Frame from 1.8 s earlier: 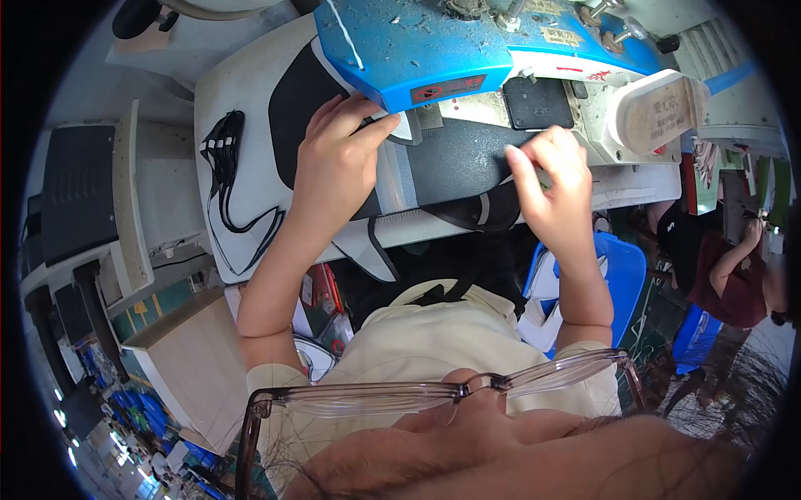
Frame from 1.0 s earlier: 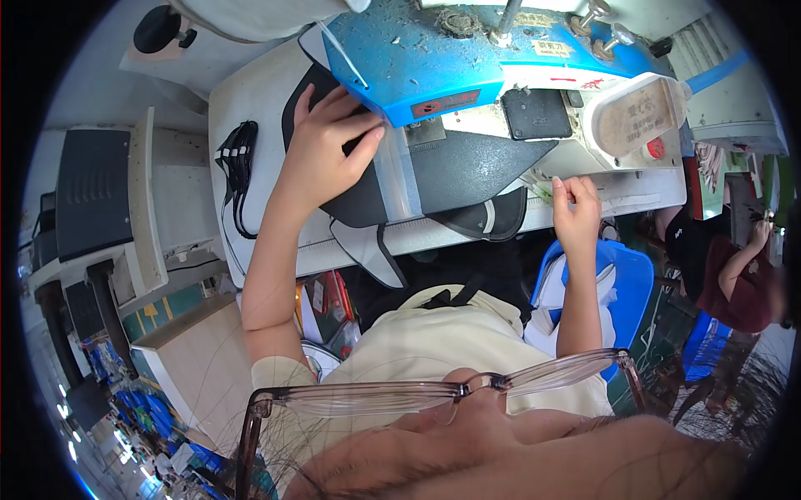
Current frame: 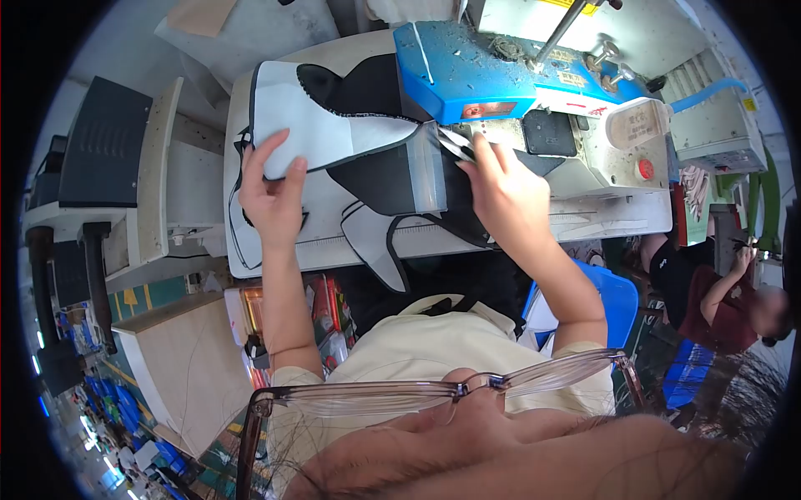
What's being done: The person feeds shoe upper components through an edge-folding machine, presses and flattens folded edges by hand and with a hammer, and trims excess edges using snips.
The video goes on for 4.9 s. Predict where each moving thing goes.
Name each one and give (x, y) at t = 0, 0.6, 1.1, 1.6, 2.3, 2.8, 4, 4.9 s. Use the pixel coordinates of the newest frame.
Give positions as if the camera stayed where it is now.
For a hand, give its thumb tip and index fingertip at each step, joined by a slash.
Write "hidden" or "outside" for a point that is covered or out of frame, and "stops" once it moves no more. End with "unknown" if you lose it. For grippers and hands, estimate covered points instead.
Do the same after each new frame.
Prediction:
grey and black shoe upper: (285, 106) (282, 132) (261, 192) (297, 255) (282, 274) (258, 299) (216, 215) (239, 187)
grey and black shoe upper: (370, 227) (370, 227) (370, 227) (370, 227) (370, 227) (370, 227) (370, 227) (464, 253)
green thread snips: (458, 146) (444, 139) (548, 233) (525, 240) hidden hidden hidden (552, 216)
left hand: (301, 157)/(284, 134) (314, 192)/(296, 168) (298, 249)/(273, 222) (299, 300)/(288, 282) (291, 306)/(280, 300) (240, 278)/(240, 280) (215, 220)/(213, 213) (472, 231)/(477, 226)
right hand: (465, 166)/(475, 139) (456, 160)/(456, 134) (537, 238)/(550, 208) (508, 237)/(509, 232) (304, 186)/(297, 198) (265, 269)/(274, 278) (253, 125)/(239, 136) (535, 220)/(533, 224)

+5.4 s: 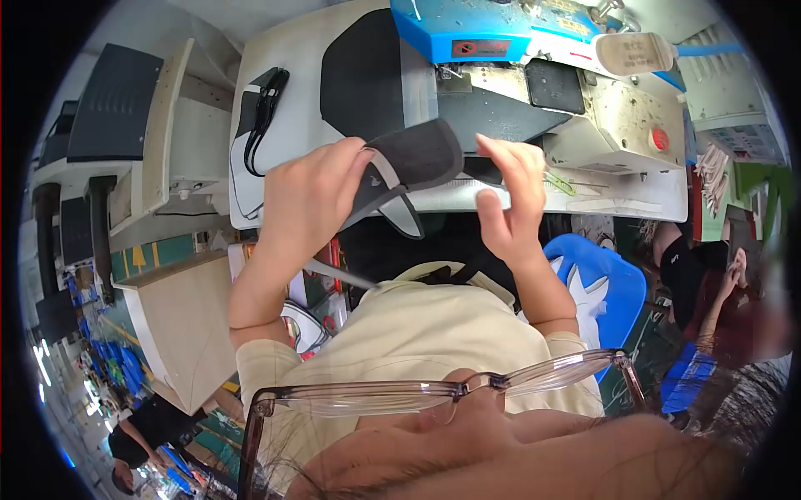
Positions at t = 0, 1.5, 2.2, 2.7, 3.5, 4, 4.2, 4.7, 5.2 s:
grey and black shoe upper: (357, 194) (292, 91) (293, 75) (304, 90) (392, 142) (426, 152) (438, 143) (446, 115) (454, 102)
left hand: (369, 158)/(354, 153) (406, 94)/(422, 72) (405, 95)/(426, 79) (403, 91)/(431, 78) (453, 140)/(423, 88) (481, 155)/(439, 89) (479, 160)/(436, 94) (450, 136)/(437, 90) (440, 122)/(431, 86)
right hand: (472, 177)/(483, 146) (439, 89)/(440, 71) (336, 223)/(324, 196) (300, 189)/(285, 169) (381, 206)/(371, 178) (458, 220)/(452, 206) (484, 218)/(474, 202) (487, 179)/(477, 167) (531, 132)/(515, 98)

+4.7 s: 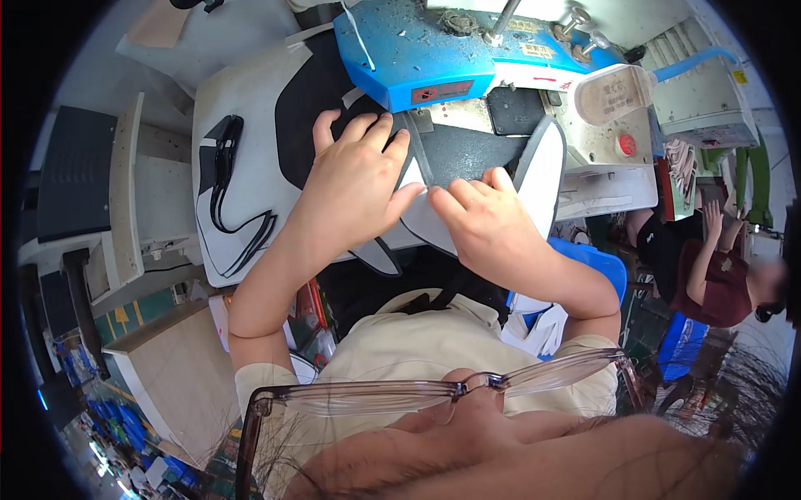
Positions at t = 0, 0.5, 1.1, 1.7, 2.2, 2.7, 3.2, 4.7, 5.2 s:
grey and black shoe upper: (423, 206) (427, 181) (431, 159) (418, 156) (411, 142) (368, 107) (344, 81) (302, 43) (234, 123)
green thread snips: (528, 198) (528, 198) (528, 198) (528, 198) (528, 198) (528, 198) (528, 198) (521, 196) (555, 192)
left hand: (418, 183)/(399, 134) (405, 167)/(392, 128) (388, 161)/(395, 128) (412, 156)/(398, 118) (399, 147)/(398, 118) (409, 151)/(395, 119) (372, 141)/(390, 121) (315, 31)/(315, 18) (256, 174)/(241, 152)
right hand: (460, 220)/(449, 213) (499, 164)/(479, 132) (483, 144)/(465, 118) (452, 154)/(434, 129) (453, 143)/(462, 140) (426, 138)/(434, 136) (417, 136)/(425, 129) (525, 205)/(529, 197) (550, 192)/(553, 177)

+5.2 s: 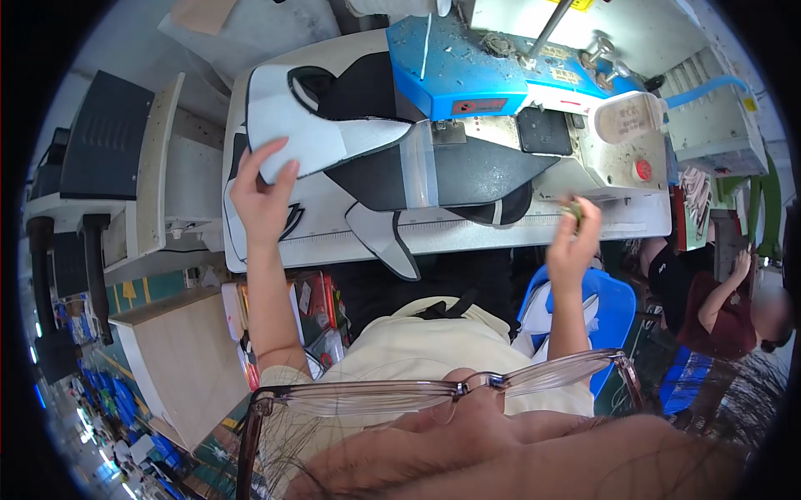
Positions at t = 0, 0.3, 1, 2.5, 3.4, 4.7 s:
grey and black shoe upper: (278, 112) (270, 135) (275, 240) (229, 194) (237, 182) (237, 182)
grey and black shoe upper: (376, 230) (376, 230) (376, 230) (376, 230) (413, 244) (318, 144)
green thread snips: (573, 210) (439, 131) (552, 213) hidden (548, 223) (548, 223)
left hand: (296, 163)/(283, 140) (306, 189)/(297, 175) (292, 291)/(276, 259) (232, 232)/(217, 231) (396, 232)/(393, 216) (394, 150)/(426, 136)
right hand: (568, 210)/(573, 195) (455, 155)/(453, 129) (546, 218)/(549, 204) (339, 186)/(338, 200) (502, 220)/(516, 202) (338, 259)/(326, 239)

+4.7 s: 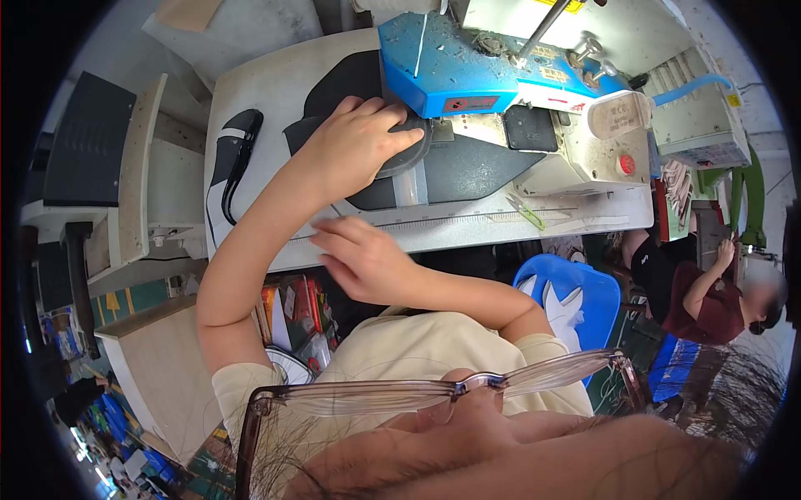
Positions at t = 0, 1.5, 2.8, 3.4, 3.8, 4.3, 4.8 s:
grey and black shoe upper: (307, 144) (417, 245) (449, 193) (465, 166) (463, 163) (446, 153) (431, 138)
left hand: (382, 149)/(414, 135) (458, 195)/(423, 144) (427, 180)/(424, 134) (426, 163)/(419, 131) (428, 158)/(417, 125) (419, 159)/(420, 126) (409, 151)/(419, 128)
right hand: (328, 260)/(315, 241) (423, 260)/(416, 242) (468, 213)/(456, 187) (511, 159)/(496, 132) (493, 158)/(478, 132) (469, 163)/(467, 152) (457, 147)/(467, 147)

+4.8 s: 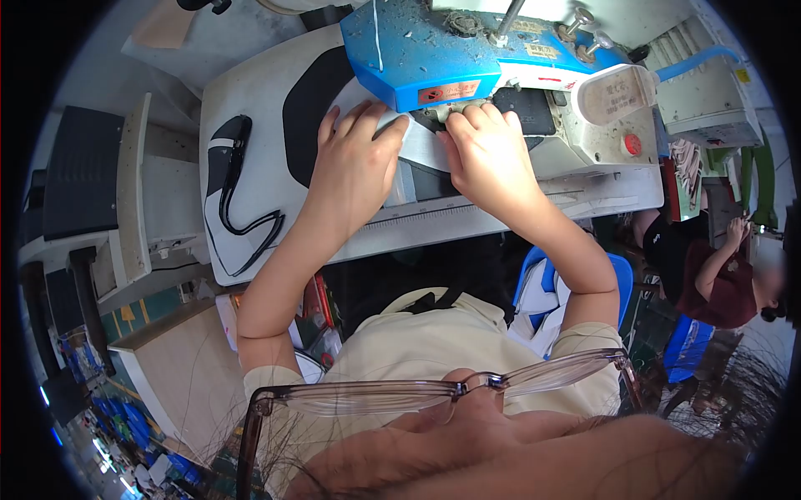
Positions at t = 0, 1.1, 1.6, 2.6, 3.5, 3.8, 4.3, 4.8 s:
grey and black shoe upper: (407, 135) (339, 50) (324, 33) (221, 208) (304, 239) (302, 234) (366, 251) (373, 243)
green thread snips: hidden hidden (523, 189) (444, 233) (445, 203) stops
left hand: (393, 147)/(402, 121) (368, 120)/(382, 108) (310, 34)/(310, 21) (255, 248)/(233, 229) (357, 297)/(345, 275) (363, 299)/(352, 269) (309, 245)/(303, 227) (309, 250)/(307, 231)
right hand: (444, 138)/(455, 137) (508, 167)/(519, 180) (526, 201)/(531, 192) (432, 236)/(425, 215) (329, 199)/(320, 189) (288, 166)/(293, 157) (339, 240)/(335, 232) (343, 269)/(335, 258)

